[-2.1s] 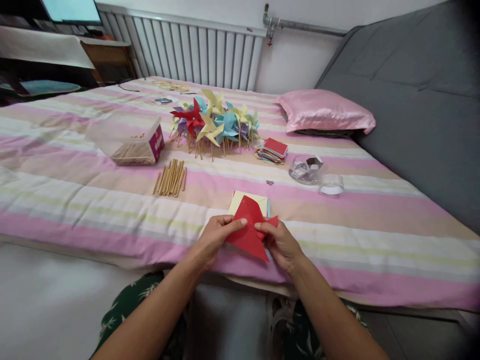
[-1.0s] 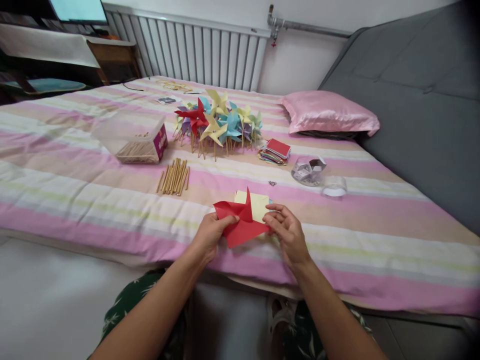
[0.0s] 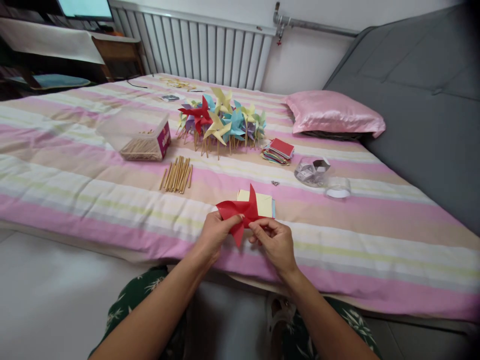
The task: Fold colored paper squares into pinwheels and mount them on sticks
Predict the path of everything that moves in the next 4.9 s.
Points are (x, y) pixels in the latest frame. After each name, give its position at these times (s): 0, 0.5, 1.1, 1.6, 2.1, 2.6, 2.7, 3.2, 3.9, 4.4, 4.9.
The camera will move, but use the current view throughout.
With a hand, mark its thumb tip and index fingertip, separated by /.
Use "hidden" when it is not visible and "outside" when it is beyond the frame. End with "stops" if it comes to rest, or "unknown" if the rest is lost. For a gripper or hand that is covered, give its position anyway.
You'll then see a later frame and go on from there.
red paper pinwheel: (242, 215) (245, 215) (248, 215) (248, 216) (252, 221) (251, 237) (250, 240) (249, 237) (241, 219) (241, 216) (245, 213)
left hand: (246, 217)/(244, 217) (249, 217)/(247, 217) (250, 220)/(249, 218) (248, 218)/(247, 216) (255, 223)/(253, 221) (254, 231)/(252, 234) (254, 237)/(250, 240) (253, 233)/(248, 236) (240, 215)/(236, 216) (243, 215)/(237, 220) (248, 213)/(241, 220)
right hand: (250, 224)/(249, 228) (253, 222)/(255, 228) (253, 221)/(253, 230) (254, 222)/(267, 213) (257, 221)/(265, 209) (254, 234)/(256, 216) (253, 238)/(254, 218) (257, 229)/(258, 212) (242, 239)/(238, 229) (242, 234)/(240, 232) (251, 224)/(250, 229)

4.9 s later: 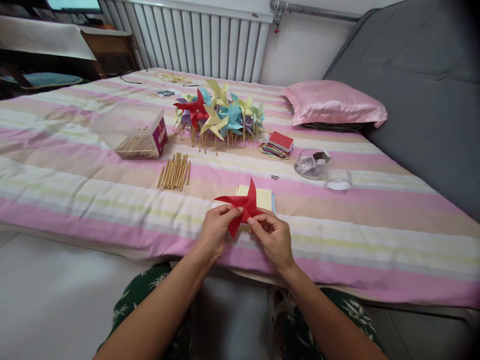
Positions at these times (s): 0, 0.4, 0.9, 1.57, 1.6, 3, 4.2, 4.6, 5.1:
small metal pin: hidden hidden hidden hidden hidden hidden hidden (283, 201) (271, 204)
bunch of metal pins: (275, 177) (275, 177) (275, 177) (275, 177) (275, 177) (271, 181) (276, 191) stops
right hand: (250, 219)/(249, 224) (252, 217)/(254, 225) (252, 217)/(255, 227) (252, 216)/(253, 228) (253, 217)/(252, 228) (275, 187)/(268, 185) (292, 204)/(287, 198) (287, 203)/(281, 204) (275, 204)/(273, 205)

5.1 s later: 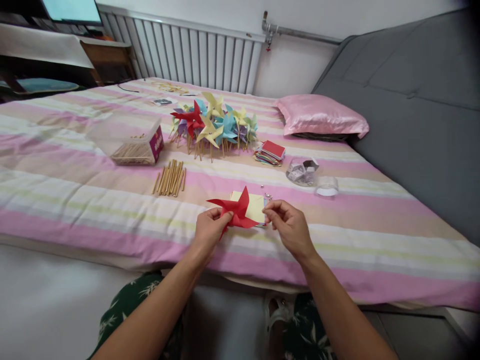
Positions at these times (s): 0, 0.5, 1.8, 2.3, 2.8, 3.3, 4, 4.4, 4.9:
red paper pinwheel: (236, 211) (241, 210) (244, 214) (244, 214) (248, 216) (246, 218) (256, 214) stops
small metal pin: (263, 210) (241, 220) hidden hidden hidden (245, 218) (255, 214) stops
left hand: (235, 213)/(233, 217) (243, 215)/(238, 222) (245, 218)/(237, 228) (244, 219)/(241, 224) (248, 220)/(247, 222) (247, 218)/(243, 224) (197, 192)/(194, 194) (185, 190)/(180, 193) (186, 193)/(183, 194)
right hand: (267, 210)/(265, 211) (244, 222)/(243, 220) (247, 220)/(255, 209) (245, 220)/(243, 215) (246, 218)/(245, 213) (252, 217)/(247, 216) (258, 215)/(257, 212) stops

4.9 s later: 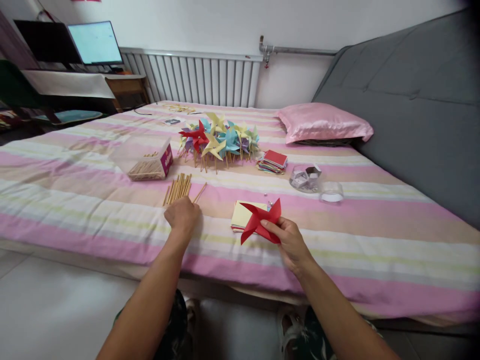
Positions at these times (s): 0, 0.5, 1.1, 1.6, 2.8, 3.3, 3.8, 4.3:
red paper pinwheel: (260, 220) (267, 216) (269, 216) (270, 215) (257, 235) stops
wooden stick: (198, 196) (219, 208) (223, 205) (235, 207) (253, 224) (258, 226) stops
small metal pin: (260, 220) (267, 216) (269, 216) (270, 215) hidden hidden hidden hidden
left hand: (193, 204)/(191, 205) (210, 216)/(206, 215) (220, 206)/(221, 210) (230, 212)/(232, 216) (250, 234)/(251, 232) (255, 235)/(251, 239) (256, 235)/(255, 237) (255, 234)/(255, 237)
right hand: (262, 221)/(261, 218) (268, 216)/(267, 213) (272, 216)/(269, 214) (272, 215)/(271, 214) (262, 235)/(261, 232) (265, 237)/(264, 232) stops

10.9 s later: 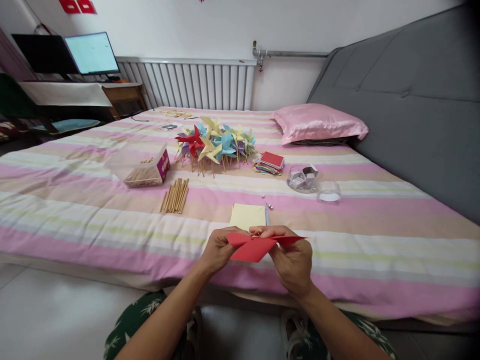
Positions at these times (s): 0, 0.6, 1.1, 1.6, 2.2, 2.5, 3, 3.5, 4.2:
red paper pinwheel: (257, 246) (259, 245) (264, 240) (270, 226) (257, 207) (258, 208) (260, 210) (255, 206) (263, 208)
left hand: (247, 241)/(252, 245) (247, 241)/(252, 242) (250, 241)/(257, 243) (254, 242)/(257, 250) (250, 234)/(256, 234) (249, 234)/(254, 236) (249, 235)/(253, 239) (250, 238)/(246, 234) (254, 241)/(249, 241)
right hand: (262, 239)/(261, 238) (262, 237)/(262, 238) (266, 236)/(270, 233) (267, 229)/(273, 216) (273, 216)/(269, 224) (271, 218)/(269, 224) (279, 214)/(274, 220) (270, 220)/(270, 214) (264, 219)/(264, 226)

